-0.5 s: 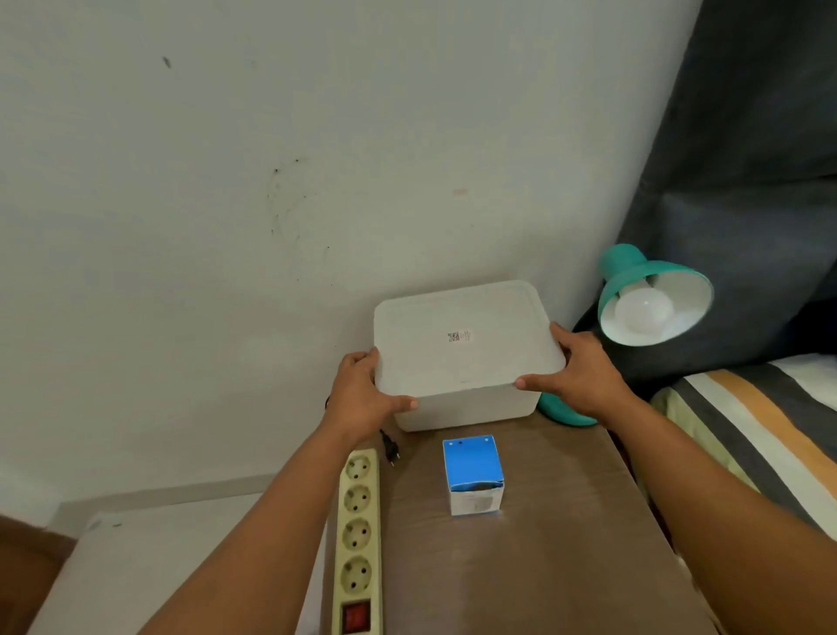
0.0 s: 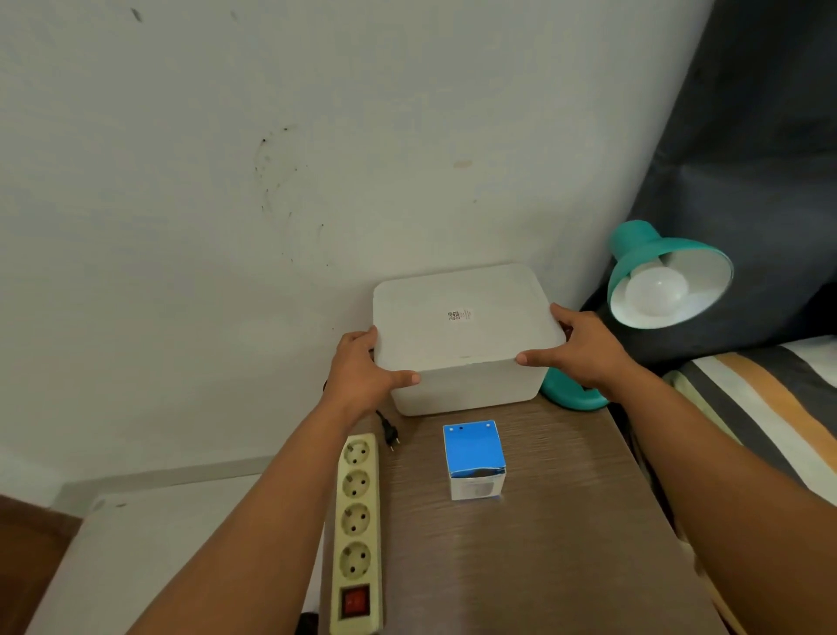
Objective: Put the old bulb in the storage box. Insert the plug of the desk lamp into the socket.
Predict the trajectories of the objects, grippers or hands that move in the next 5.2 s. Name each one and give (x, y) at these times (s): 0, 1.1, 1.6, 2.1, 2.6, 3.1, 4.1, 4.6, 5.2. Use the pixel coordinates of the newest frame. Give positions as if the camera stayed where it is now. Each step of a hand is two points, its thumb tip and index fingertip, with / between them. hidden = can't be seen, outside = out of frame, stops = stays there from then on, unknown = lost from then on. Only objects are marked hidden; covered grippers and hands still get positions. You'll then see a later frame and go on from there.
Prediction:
blue and white bulb carton: (475, 460) (475, 460) (474, 462) (475, 448) (476, 426) stops
black lamp plug: (390, 433) (390, 433) (390, 433) (390, 433) (390, 433) (390, 433) (362, 458) (351, 480) (360, 491)
left hand: (425, 379)/(387, 339) (418, 375)/(380, 334) (399, 366)/(371, 341) (395, 367)/(371, 344) (383, 440)/(354, 411) (382, 575)/(334, 533) (380, 574)/(327, 533) stops
right hand: (515, 360)/(545, 309) (511, 358)/(547, 318) (469, 498)/(495, 414) (466, 475)/(490, 406) (480, 473)/(511, 450) (397, 467)/(394, 452) (357, 453)/(354, 457) (360, 478)/(344, 481) (361, 494)/(356, 492)

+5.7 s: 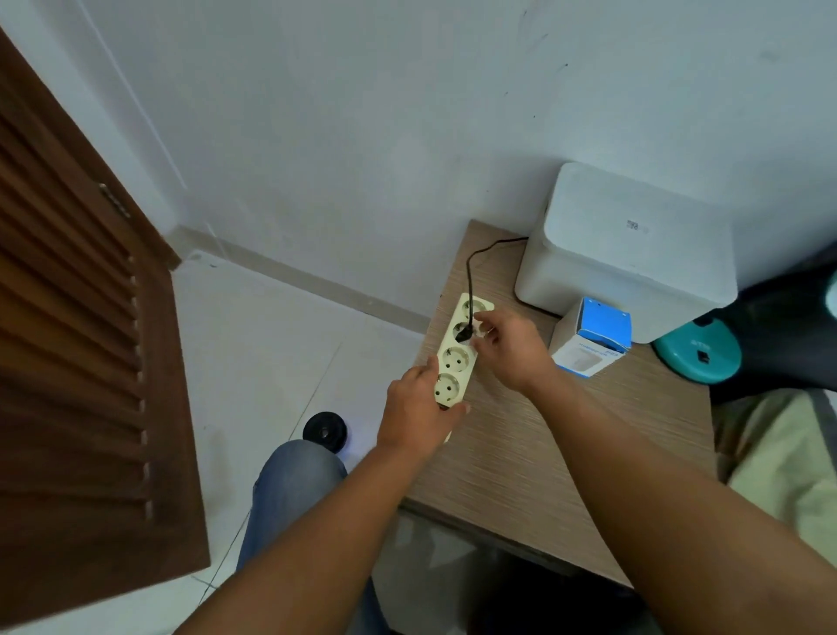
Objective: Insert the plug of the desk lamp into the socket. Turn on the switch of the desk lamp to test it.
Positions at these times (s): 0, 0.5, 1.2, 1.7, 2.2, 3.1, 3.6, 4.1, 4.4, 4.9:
left hand: (469, 402)/(431, 354) (570, 423)/(554, 376) (680, 400)/(687, 357) (675, 388)/(681, 344) (668, 386)/(678, 346) (670, 387)/(679, 344) (672, 387)/(681, 344) (684, 386)/(677, 346) (684, 382)/(678, 344) (656, 408)/(642, 404)
right hand: (476, 337)/(474, 320) (621, 435)/(606, 419) (732, 424)/(732, 388) (707, 396)/(712, 359) (711, 402)/(711, 358) (704, 399)/(712, 356) (708, 392)/(713, 356) (708, 376)/(709, 355) (705, 369)/(708, 354) (693, 403)/(703, 385)

